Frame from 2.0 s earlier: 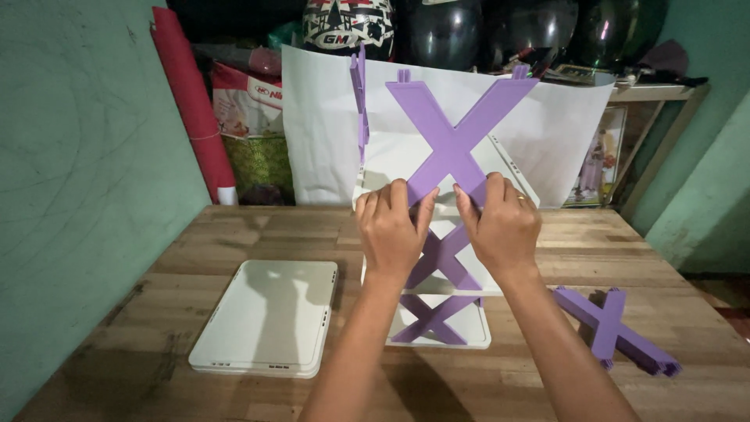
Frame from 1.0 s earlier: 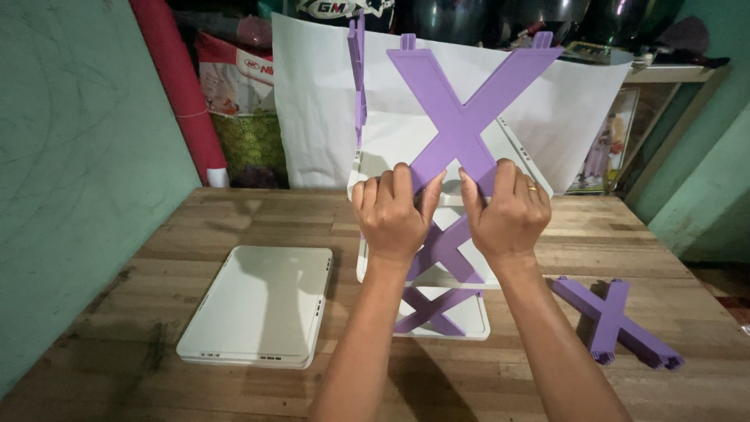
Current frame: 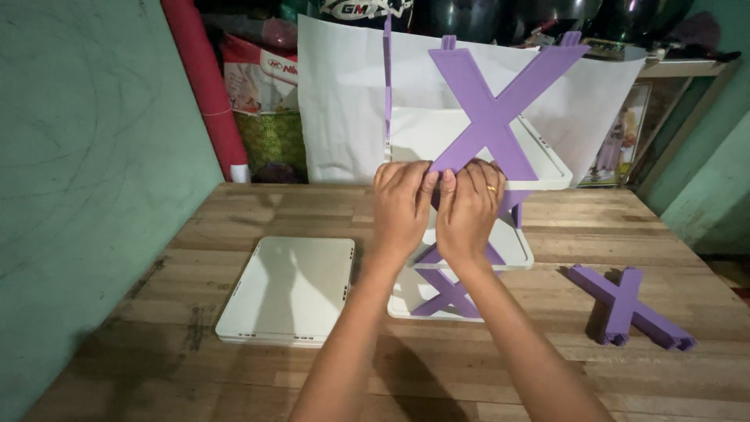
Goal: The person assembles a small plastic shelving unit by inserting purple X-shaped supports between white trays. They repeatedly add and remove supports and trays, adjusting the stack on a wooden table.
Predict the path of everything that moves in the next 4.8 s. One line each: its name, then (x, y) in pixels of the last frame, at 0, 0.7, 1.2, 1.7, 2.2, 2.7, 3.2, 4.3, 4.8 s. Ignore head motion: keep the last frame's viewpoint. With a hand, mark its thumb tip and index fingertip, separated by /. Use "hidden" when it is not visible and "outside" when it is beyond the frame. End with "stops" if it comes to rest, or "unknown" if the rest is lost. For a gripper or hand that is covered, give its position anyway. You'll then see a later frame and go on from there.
purple X-shaped support: (491, 120) (489, 117) (491, 114) (493, 114) (491, 115) (487, 115) (485, 115) (477, 109) (483, 109)
left hand: (436, 173)/(431, 165) (432, 167)/(430, 168) (433, 164)/(431, 169) (426, 162)/(431, 164) (485, 164)/(451, 136) (475, 150)/(444, 148) (474, 150)/(444, 149) (471, 144)/(441, 146) (460, 165)/(433, 150)
right hand: (447, 172)/(452, 171) (445, 167)/(445, 181) (445, 163)/(444, 182) (450, 169)/(447, 176) (539, 162)/(533, 159) (520, 172)/(521, 170) (519, 171)/(520, 168) (524, 159)/(520, 158) (523, 158)/(521, 157)

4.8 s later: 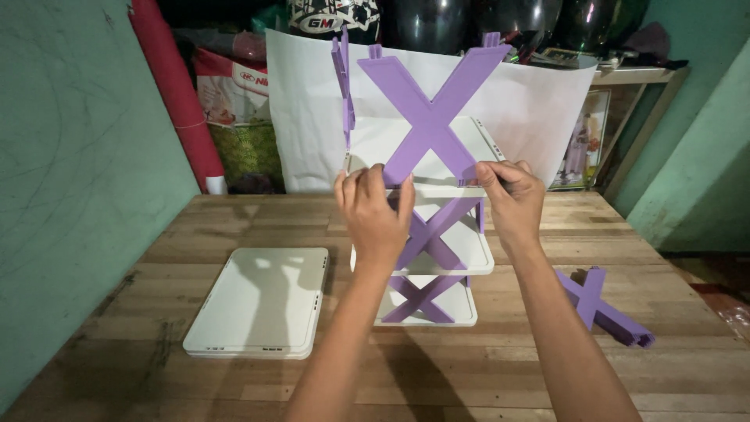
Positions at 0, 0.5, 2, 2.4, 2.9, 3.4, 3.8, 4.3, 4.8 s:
purple X-shaped support: (431, 122) (445, 115) (618, 279) (603, 291) (598, 299) stops
left hand: (411, 177)/(384, 163) (422, 175)/(386, 155) (621, 327)/(590, 308) (608, 330)/(580, 312) (610, 339)/(584, 328) (614, 340)/(578, 303) (622, 346)/(592, 305) (612, 349)/(599, 306) (516, 305)/(478, 266)
right hand: (474, 168)/(473, 167) (491, 165)/(484, 166) (649, 321)/(670, 309) (634, 330)/(653, 318) (631, 336)/(648, 324) (629, 336)/(649, 322) (635, 331)/(656, 319) (618, 336)/(638, 317) (573, 296)/(588, 276)

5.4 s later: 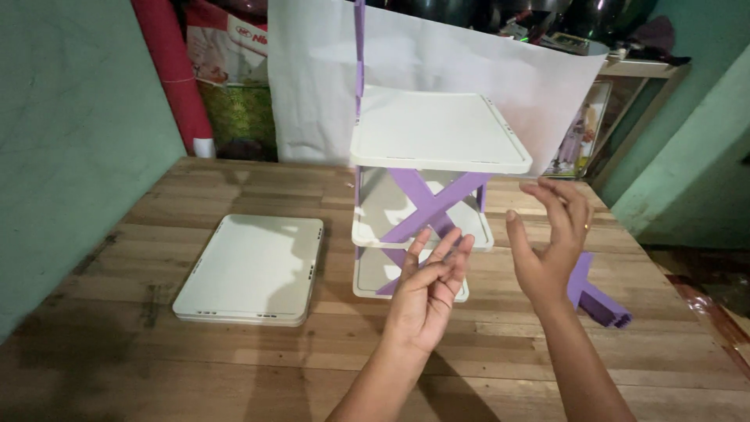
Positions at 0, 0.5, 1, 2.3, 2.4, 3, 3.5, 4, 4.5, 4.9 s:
purple X-shaped support with broken leg: (360, 56) (360, 56) (360, 56) (360, 56) (360, 56) (360, 56) (355, 66) (358, 74) (354, 81) (360, 80)
white and purple shelving unit: (424, 199) (424, 199) (424, 199) (424, 199) (424, 199) (424, 201) (426, 204) (417, 198) (409, 200) (411, 202)
left hand: (445, 265)/(429, 229) (411, 257)/(402, 219) (405, 247)/(396, 213) (423, 250)/(352, 211) (424, 251)/(354, 215) (394, 188)/(383, 160) (393, 187)/(386, 161) (466, 219)/(457, 179) (422, 195)/(401, 150) (343, 133)/(321, 111)
right hand: (510, 214)/(523, 191) (451, 193)/(460, 152) (447, 195)/(461, 156) (447, 198)/(461, 159) (448, 199)/(461, 159) (443, 199)/(461, 159) (440, 207)/(470, 157) (484, 195)/(507, 138) (471, 190)/(481, 156) (433, 191)/(434, 173)

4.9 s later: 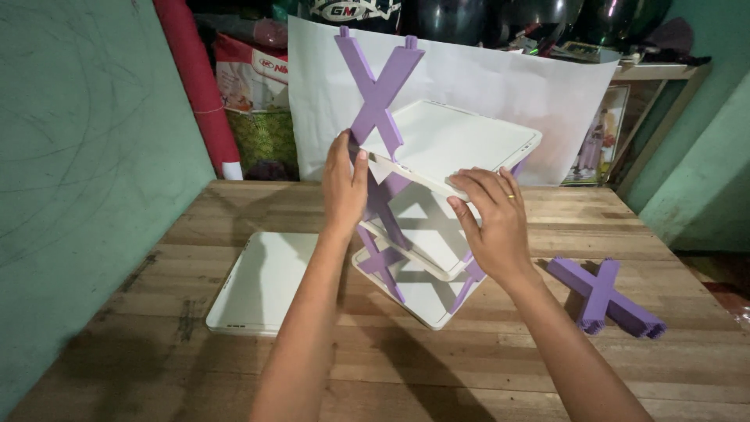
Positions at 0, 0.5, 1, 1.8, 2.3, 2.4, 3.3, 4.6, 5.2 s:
purple X-shaped support with broken leg: (377, 98) (431, 105) (464, 108) (460, 105) (459, 106) (460, 106) (476, 105) stops
white and purple shelving unit: (431, 211) (447, 207) (459, 207) stops
left hand: (364, 148)/(343, 129) (404, 168)/(383, 139) (429, 174)/(410, 149) (409, 156)/(407, 152) (411, 151)/(411, 156) (412, 152)/(412, 157) (425, 150)/(415, 145) (446, 153)/(417, 147) (446, 153)/(416, 147)
right hand: (453, 198)/(453, 181) (525, 180)/(511, 171) (551, 174)/(541, 160) (425, 163)/(430, 153) (423, 160)/(425, 162) (423, 159)/(425, 161) (462, 177)/(462, 166) (471, 164)/(471, 160) (470, 163)/(473, 160)

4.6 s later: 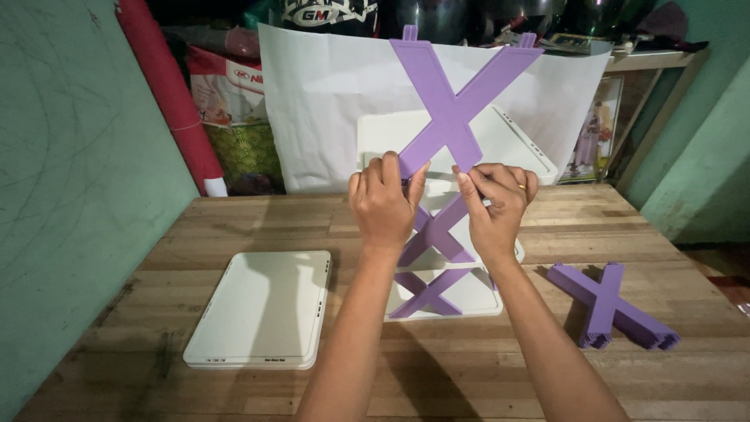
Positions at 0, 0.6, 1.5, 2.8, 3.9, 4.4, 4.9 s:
purple X-shaped support with broken leg: (451, 116) (451, 115) (452, 116) (457, 117) (650, 267) (629, 294) (621, 300)
left hand: (428, 165)/(395, 159) (428, 164)/(395, 160) (428, 163)/(393, 159) (436, 173)/(405, 158) (631, 332)/(606, 292) (633, 342)/(602, 319) (632, 343)/(598, 322)
right hand: (456, 176)/(456, 171) (455, 175)/(458, 170) (453, 175)/(459, 180) (474, 195)/(493, 189) (680, 323)/(695, 325) (666, 336)/(678, 336) (658, 336)/(668, 336)

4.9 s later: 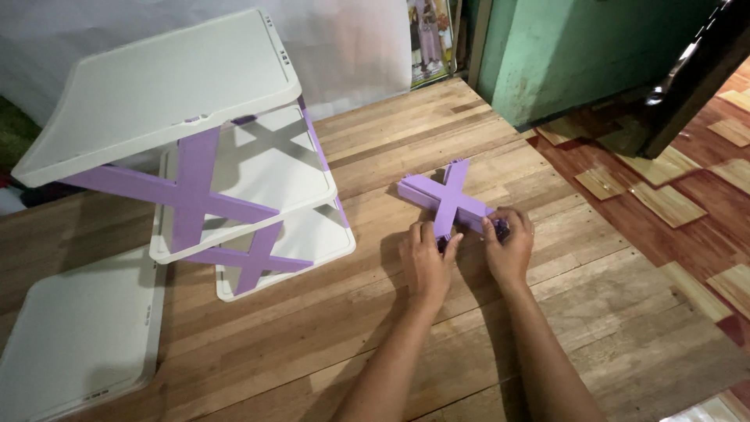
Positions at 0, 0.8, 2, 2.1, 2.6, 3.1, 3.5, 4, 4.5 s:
white and purple shelving unit: (223, 166) (223, 166) (223, 166) (223, 166) (224, 171) (213, 165) (207, 160) stops
left hand: (460, 235)/(432, 224) (460, 236)/(424, 217) (192, 246)/(130, 231) (186, 247)/(126, 232) (172, 256)/(159, 232) (118, 221)/(127, 198) (111, 210)/(117, 188) (114, 206)/(118, 185) (114, 207)/(114, 181)
right hand: (484, 220)/(491, 218) (481, 221)/(494, 210) (355, 238)/(363, 212) (323, 240)/(327, 207) (310, 207)/(289, 187) (298, 175)/(268, 157) (282, 157)/(259, 143) (283, 155)/(257, 141) (282, 153)/(255, 138)

